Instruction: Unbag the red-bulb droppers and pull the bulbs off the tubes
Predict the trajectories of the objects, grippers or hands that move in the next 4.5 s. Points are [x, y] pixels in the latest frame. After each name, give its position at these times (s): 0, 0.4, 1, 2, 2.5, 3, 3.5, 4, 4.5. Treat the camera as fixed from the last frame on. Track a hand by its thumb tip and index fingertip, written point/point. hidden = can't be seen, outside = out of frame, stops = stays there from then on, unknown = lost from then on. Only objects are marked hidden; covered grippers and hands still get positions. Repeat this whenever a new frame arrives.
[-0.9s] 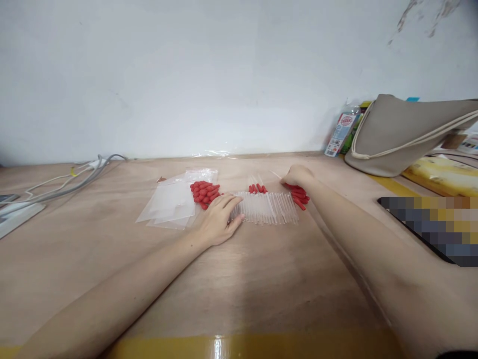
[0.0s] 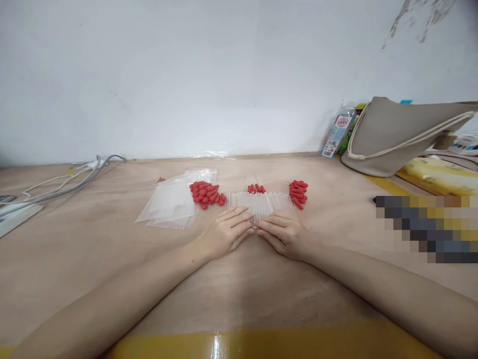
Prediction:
red rubber bulb: [259, 230] [259, 234] [278, 209] [299, 180] [299, 183] hidden hidden hidden hidden
clear dropper tube: [249, 229] [249, 231] [232, 207] [231, 205] [232, 207] hidden hidden hidden hidden
red rubber bulb: [262, 189] [262, 189] [262, 189] [262, 189] [262, 189] [262, 189] [263, 189] [266, 198] [259, 230]
clear dropper tube: hidden hidden hidden hidden hidden [259, 180] [258, 181] [255, 191] [249, 228]
left hand: [251, 231]/[254, 226] [247, 231]/[250, 229] [228, 212]/[234, 211] [240, 210]/[239, 202] [238, 209]/[239, 203] [235, 209]/[237, 202] [235, 209]/[237, 203] [238, 212]/[237, 191] [249, 229]/[245, 229]
right hand: [262, 233]/[255, 229] [261, 235]/[255, 231] [280, 213]/[273, 209] [304, 182]/[302, 180] [305, 181]/[301, 182] [273, 184]/[274, 189] [263, 188]/[264, 188] [260, 198]/[258, 195] [259, 231]/[257, 228]

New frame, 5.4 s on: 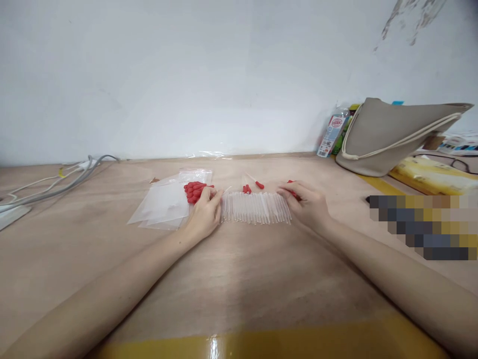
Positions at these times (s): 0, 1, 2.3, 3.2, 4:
red rubber bulb: [282, 190] [297, 186] hidden hidden hidden
clear dropper tube: [226, 190] [225, 208] hidden hidden hidden
clear dropper with red bulb: [257, 182] [257, 182] [254, 187] [246, 228] [247, 230]
left hand: [219, 202]/[228, 190] [237, 215]/[236, 208] [233, 212]/[232, 192] [244, 226]/[244, 225] [240, 231]/[243, 232]
right hand: [283, 192]/[278, 190] [298, 183]/[298, 182] [253, 190]/[253, 186] [254, 231]/[251, 227] [259, 234]/[251, 230]

